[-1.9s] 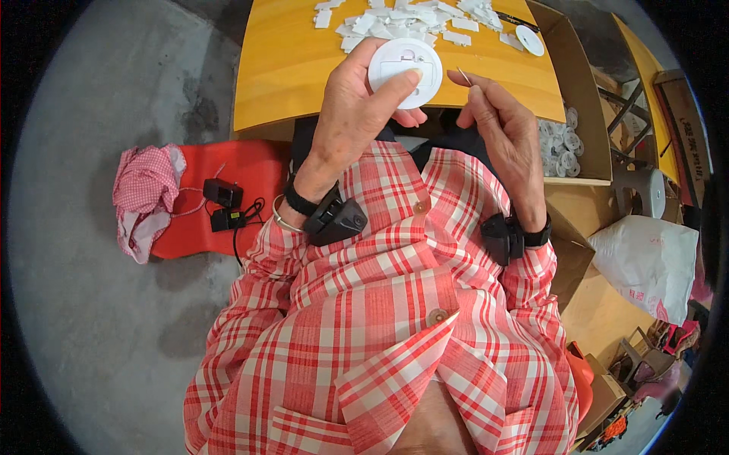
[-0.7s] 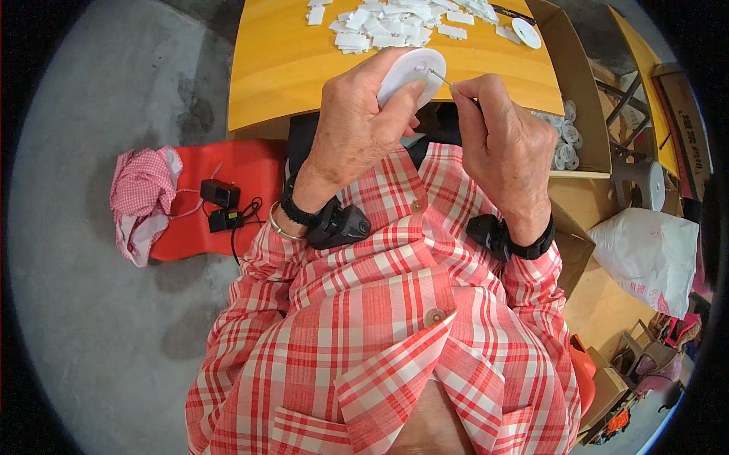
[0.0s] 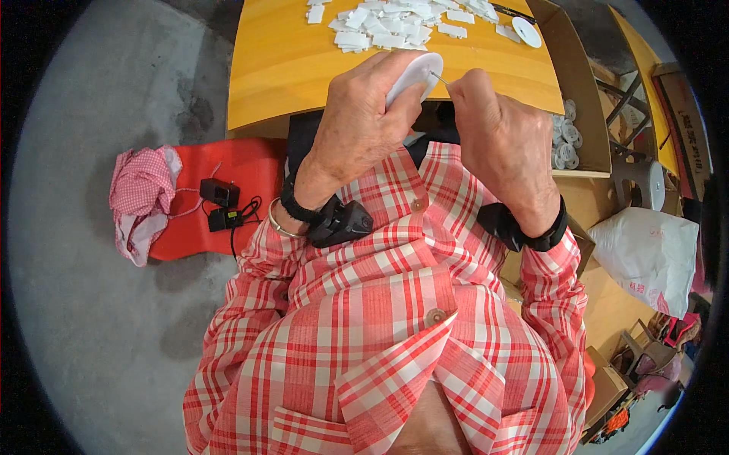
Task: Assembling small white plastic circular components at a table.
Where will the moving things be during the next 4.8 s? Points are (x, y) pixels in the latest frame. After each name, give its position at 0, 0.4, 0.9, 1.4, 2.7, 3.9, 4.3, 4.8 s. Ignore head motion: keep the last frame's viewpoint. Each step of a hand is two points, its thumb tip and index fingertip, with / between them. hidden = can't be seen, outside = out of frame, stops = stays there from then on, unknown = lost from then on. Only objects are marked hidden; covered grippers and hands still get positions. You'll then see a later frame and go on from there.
white round plastic disc: (416, 77) (412, 75) (418, 74) (428, 74) (440, 79) (620, 181) (560, 225) hidden
thin metal pick tool: (440, 78) (436, 75) (491, 86) (488, 104) (488, 102) hidden hidden hidden
left hand: (418, 87)/(421, 61) (415, 88)/(421, 61) (386, 40)/(422, 50) (430, 64)/(435, 51) (449, 61)/(446, 65) outside outside outside
right hand: (463, 99)/(463, 96) (455, 87)/(448, 104) (494, 96)/(485, 109) (437, 91)/(452, 60) (454, 86)/(453, 79) (620, 190)/(616, 183) (560, 232)/(554, 232) (547, 239)/(541, 240)

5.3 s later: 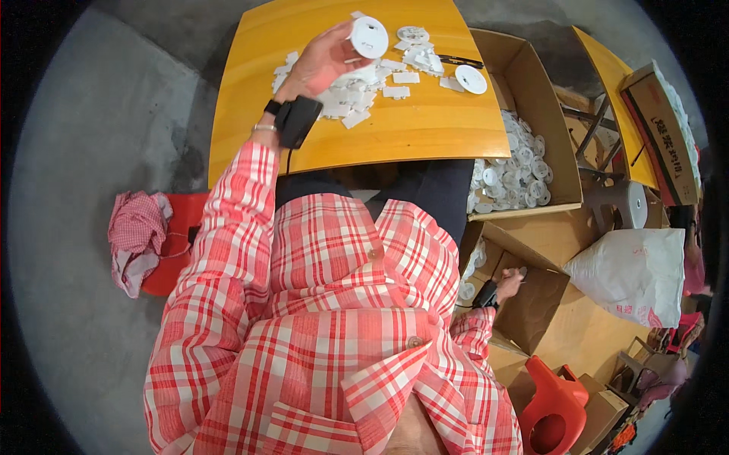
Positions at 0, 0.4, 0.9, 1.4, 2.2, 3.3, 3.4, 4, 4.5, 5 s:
white round plastic disc: (369, 38) (345, 96) (368, 126) (376, 137) (384, 135) (394, 146) (394, 146) (407, 138) (535, 177) (534, 263)
white round plastic disc: (412, 35) (412, 35) (412, 35) (412, 35) (412, 35) (412, 35) (412, 35) (412, 35) (412, 35) (446, 35)
left hand: (351, 30)/(364, 25) (296, 90)/(327, 84) (315, 115)/(344, 108) (356, 140)/(365, 123) (359, 130)/(375, 126) (382, 158)/(383, 138) (380, 157)/(383, 136) (407, 136)/(405, 118) (464, 72)/(458, 64) (486, 44)/(492, 33)
right hand: (522, 271)/(512, 267) (501, 168)/(496, 158) (358, 141)/(365, 122) (372, 145)/(377, 131) (389, 143)/(385, 134) (401, 150)/(403, 141) (396, 153)/(399, 143) (420, 140)/(421, 132) (550, 182)/(546, 171) (541, 265)/(535, 264)

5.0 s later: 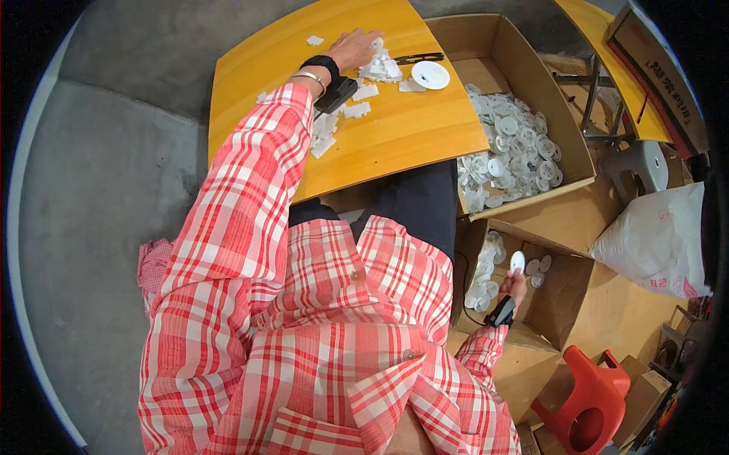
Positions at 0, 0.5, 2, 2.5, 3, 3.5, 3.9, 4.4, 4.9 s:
white round plastic disc: (517, 263) (497, 270) hidden hidden hidden hidden hidden hidden hidden
white round plastic disc: (375, 43) (355, 52) (278, 174) (266, 150) (279, 157) (289, 162) (294, 166) stops
thin metal pick tool: hidden hidden hidden hidden hidden (282, 190) (280, 185) (266, 198) (251, 212)
white rectangular battery cover: hidden hidden (250, 197) (252, 201) (263, 212) (275, 206) (270, 205) (255, 218) (237, 230)
left hand: (372, 50)/(378, 34) (368, 61)/(363, 47) (211, 205)/(224, 199) (197, 200)/(211, 190) (209, 203)/(223, 195) (219, 204)/(231, 195) (223, 204)/(235, 196) (219, 206)/(234, 199) (215, 206)/(229, 199)
right hand: (521, 266)/(515, 266) (500, 272)/(496, 277) (291, 182)/(296, 175) (267, 206)/(264, 195) (274, 210)/(272, 200) (279, 196)/(282, 189) (272, 197)/(276, 188) (258, 210)/(260, 202) (241, 221)/(245, 217)

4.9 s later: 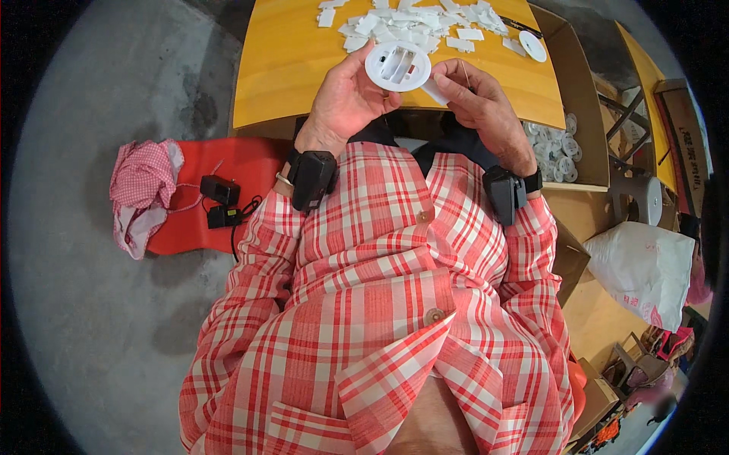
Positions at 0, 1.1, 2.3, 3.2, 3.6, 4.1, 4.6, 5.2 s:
white round plastic disc: (398, 66) (433, 59) (449, 57) (444, 55) (445, 54) (444, 58) (452, 55) (448, 60)
thin metal pick tool: (466, 75) hidden (508, 57) hidden hidden (495, 57) (489, 56) hidden
white rectangular battery cover: (435, 90) (475, 72) (462, 56) (449, 51) (450, 50) (447, 55) (453, 53) (454, 59)
left hand: (361, 44)/(389, 45) (399, 48)/(417, 36) (419, 65)/(430, 25) (413, 61)/(427, 24) (415, 60)/(427, 23) (414, 64)/(426, 28) (420, 57)/(429, 23) (450, 57)/(452, 42)
right hand: (443, 79)/(430, 79) (482, 65)/(472, 61) (476, 52)/(486, 47) (464, 48)/(473, 42) (465, 47)/(474, 42) (459, 51)/(472, 45) (462, 53)/(475, 56) (467, 70)/(471, 50)

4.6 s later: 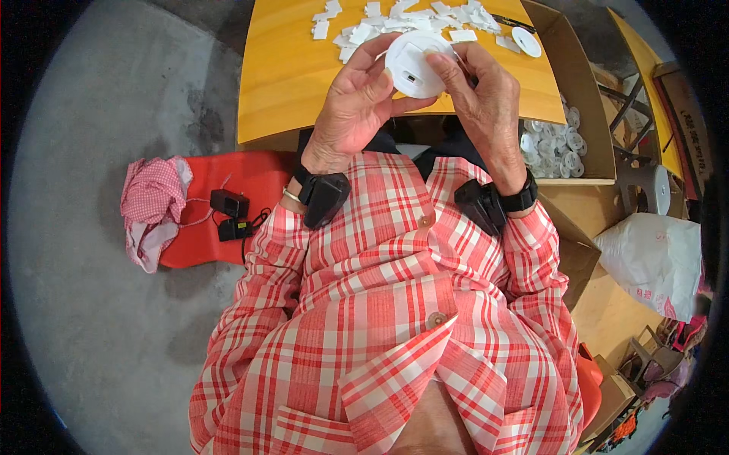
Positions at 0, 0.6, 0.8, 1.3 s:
left hand: (386, 71)/(395, 35) (414, 68)/(420, 51) (418, 67)/(419, 45) (413, 59)/(412, 46)
right hand: (429, 61)/(446, 61) (436, 77)/(441, 56) (433, 80)/(440, 52) (431, 76)/(428, 53)

